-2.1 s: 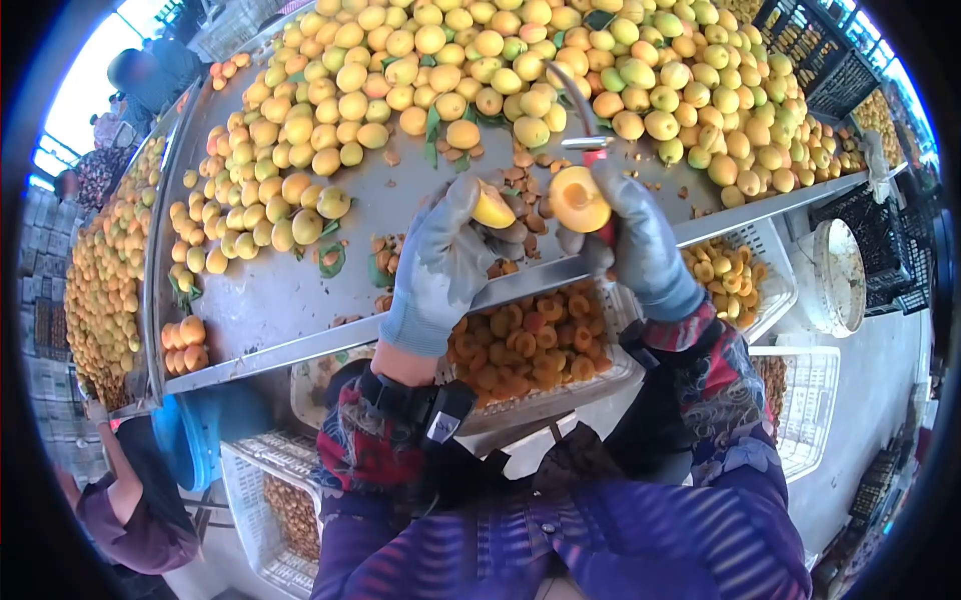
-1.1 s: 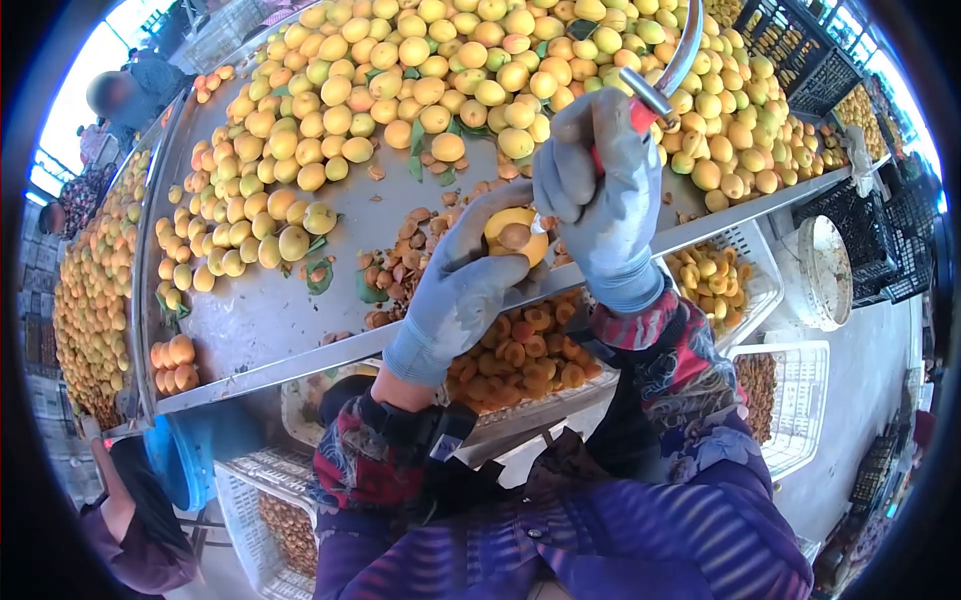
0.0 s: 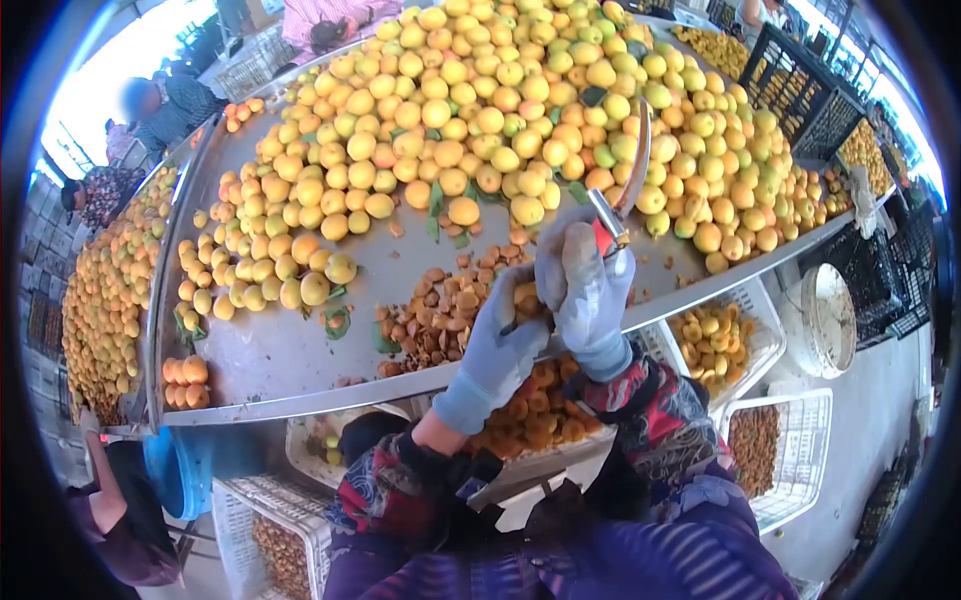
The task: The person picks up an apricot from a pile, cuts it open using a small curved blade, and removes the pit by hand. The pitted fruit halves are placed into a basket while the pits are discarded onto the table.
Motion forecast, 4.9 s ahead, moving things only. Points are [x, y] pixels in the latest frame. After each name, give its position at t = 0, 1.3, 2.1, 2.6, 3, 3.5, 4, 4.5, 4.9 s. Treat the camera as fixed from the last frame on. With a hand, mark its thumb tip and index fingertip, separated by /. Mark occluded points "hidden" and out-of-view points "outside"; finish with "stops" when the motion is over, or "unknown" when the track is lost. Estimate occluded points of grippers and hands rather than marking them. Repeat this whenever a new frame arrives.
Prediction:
curved knife with red handle: [611, 225] [509, 251] [539, 242] [545, 269] [768, 288] [543, 277] [533, 257] [527, 262] [469, 282]
orange apricot half: [527, 300] [497, 313] [463, 288] [543, 314] hidden hidden hidden hidden hidden
yellow-orange apricot: [314, 288] [314, 288] [314, 288] [314, 288] [314, 288] [314, 288] [312, 288] [339, 272] [430, 268]
left hand: [546, 325]/[543, 271] [489, 284]/[496, 275] [455, 271]/[467, 256] [513, 286]/[532, 253] [527, 297]/[540, 288] [533, 314]/[538, 286] [315, 290]/[297, 267] [347, 293]/[328, 259] [418, 291]/[426, 238]
right hand: [578, 231]/[560, 233] [501, 277]/[517, 256] [537, 276]/[543, 257] [555, 309]/[558, 274] [749, 307]/[757, 297] [558, 299]/[560, 293] [531, 272]/[534, 279] [533, 267]/[523, 278] [489, 291]/[468, 314]

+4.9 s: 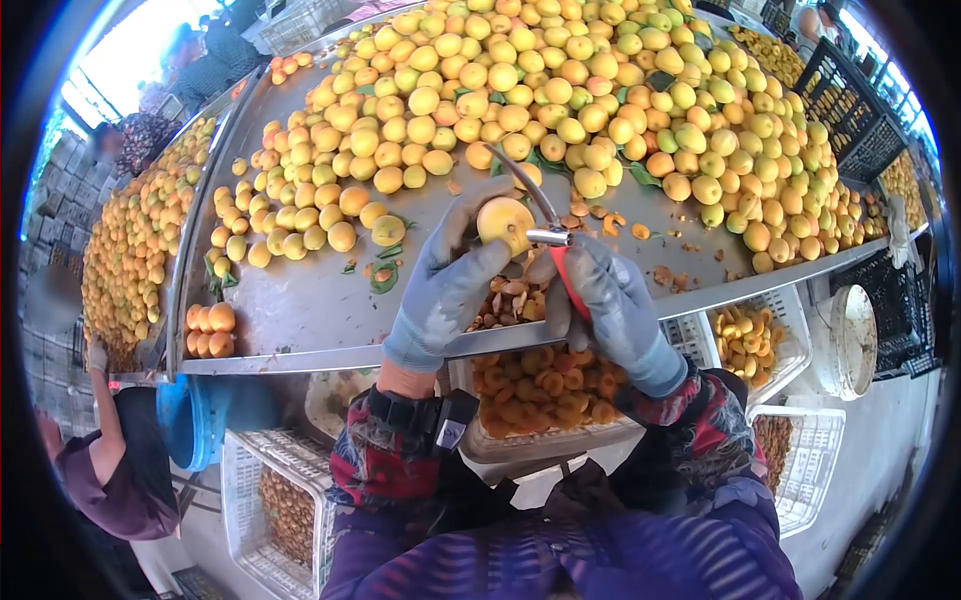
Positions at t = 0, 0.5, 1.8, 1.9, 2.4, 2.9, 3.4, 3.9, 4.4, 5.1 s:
curved knife with red handle: [556, 240] [567, 245] [565, 262] [565, 262] [565, 263] [556, 248] [555, 267] [562, 258] stops
yellow-orange apricot: [505, 225] [527, 239] [518, 221] [520, 221] [517, 222] [517, 213] [514, 227] [523, 217] [525, 222] [530, 224]
left hand: [501, 243]/[508, 192] [545, 258]/[541, 215] [510, 234]/[524, 189] [514, 236]/[525, 189] [524, 240]/[518, 189] [502, 212]/[529, 190] [513, 234]/[518, 197] [518, 226]/[528, 194] [535, 244]/[531, 199] [541, 244]/[525, 192]
right hand: [579, 251]/[548, 274] [584, 264]/[559, 276] [570, 282]/[564, 302] [570, 285]/[561, 299] [576, 275]/[552, 299] [561, 268]/[543, 268] [555, 281]/[537, 285] [566, 274]/[553, 274] [568, 277]/[552, 270] [563, 278]/[567, 287]

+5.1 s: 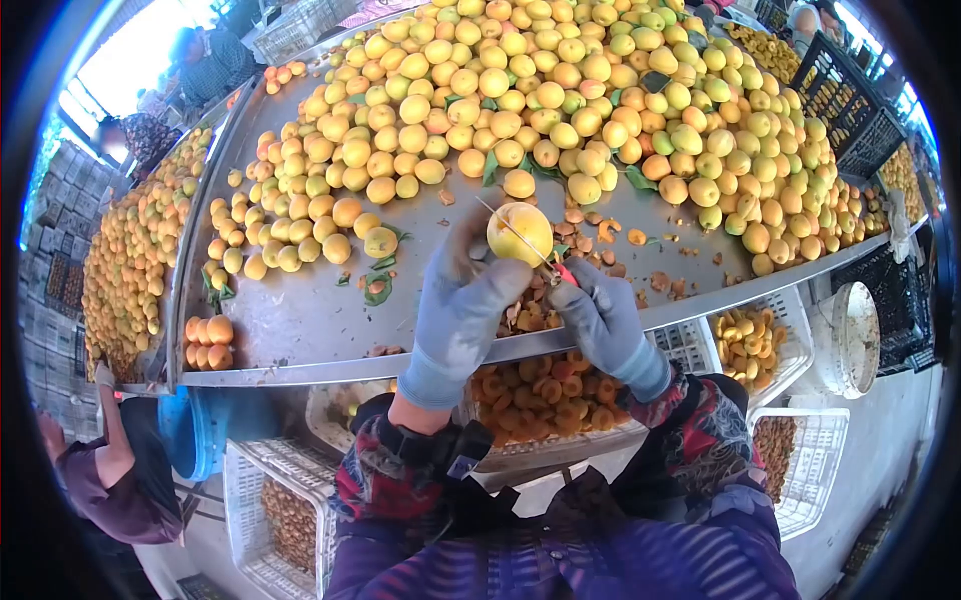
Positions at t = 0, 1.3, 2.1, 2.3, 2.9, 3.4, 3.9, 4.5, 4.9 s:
curved knife with red handle: [557, 268] [597, 223] [616, 219] [608, 225] [587, 234] [707, 201] [695, 185] stops
yellow-orange apricot: [520, 235] [569, 252] [559, 269] [564, 270] [544, 272] [579, 302] [585, 293] [593, 282] [594, 290]
left hand: [528, 258]/[512, 204] [564, 271]/[562, 214] [514, 248]/[545, 254] [555, 272]/[552, 242] [563, 290]/[551, 248] [597, 314]/[595, 268] [606, 309]/[601, 265] [609, 289]/[599, 244] [600, 286]/[601, 247]
right hand: [554, 291]/[558, 299] [577, 270]/[568, 229] [625, 235]/[585, 262] [620, 240]/[580, 268] [581, 257]/[564, 259] [717, 211]/[656, 227] [700, 204]/[645, 222] [700, 191]/[650, 208] [704, 196]/[650, 211]

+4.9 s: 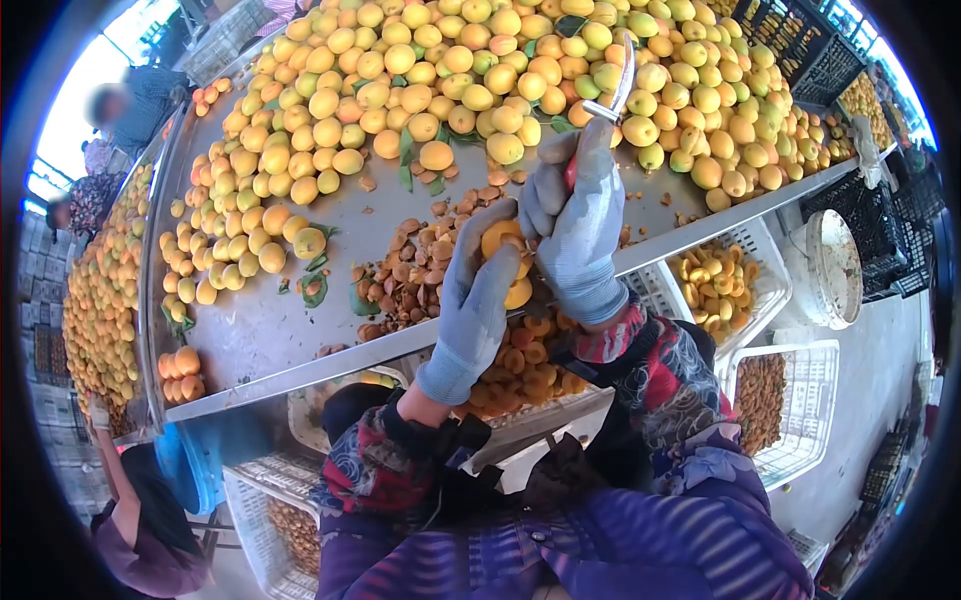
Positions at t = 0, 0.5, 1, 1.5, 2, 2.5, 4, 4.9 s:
curved knife with red handle: [601, 117] [596, 152] [586, 172] [553, 140] [561, 153] [497, 204] [528, 169] [496, 191]
yellow-orange apricot: [508, 255] [522, 249] [519, 248] [469, 256] [468, 301] [466, 242] hidden hidden
greenish-yellow apricot: [309, 243] [309, 243] [309, 243] [309, 243] [309, 243] [309, 243] [366, 208] [440, 221]
left hand: [511, 250]/[511, 208] [536, 260]/[525, 210] [534, 259]/[528, 218] [428, 226]/[479, 217] [474, 267]/[490, 242] [431, 237]/[468, 218] [331, 207]/[364, 185] [406, 208]/[445, 190]
right hand: [614, 129]/[555, 158] [619, 143]/[571, 167] [607, 162]/[565, 180] [546, 150]/[522, 184] [554, 167]/[528, 191] [486, 240]/[473, 231] [562, 169]/[504, 192] [470, 233]/[482, 212]

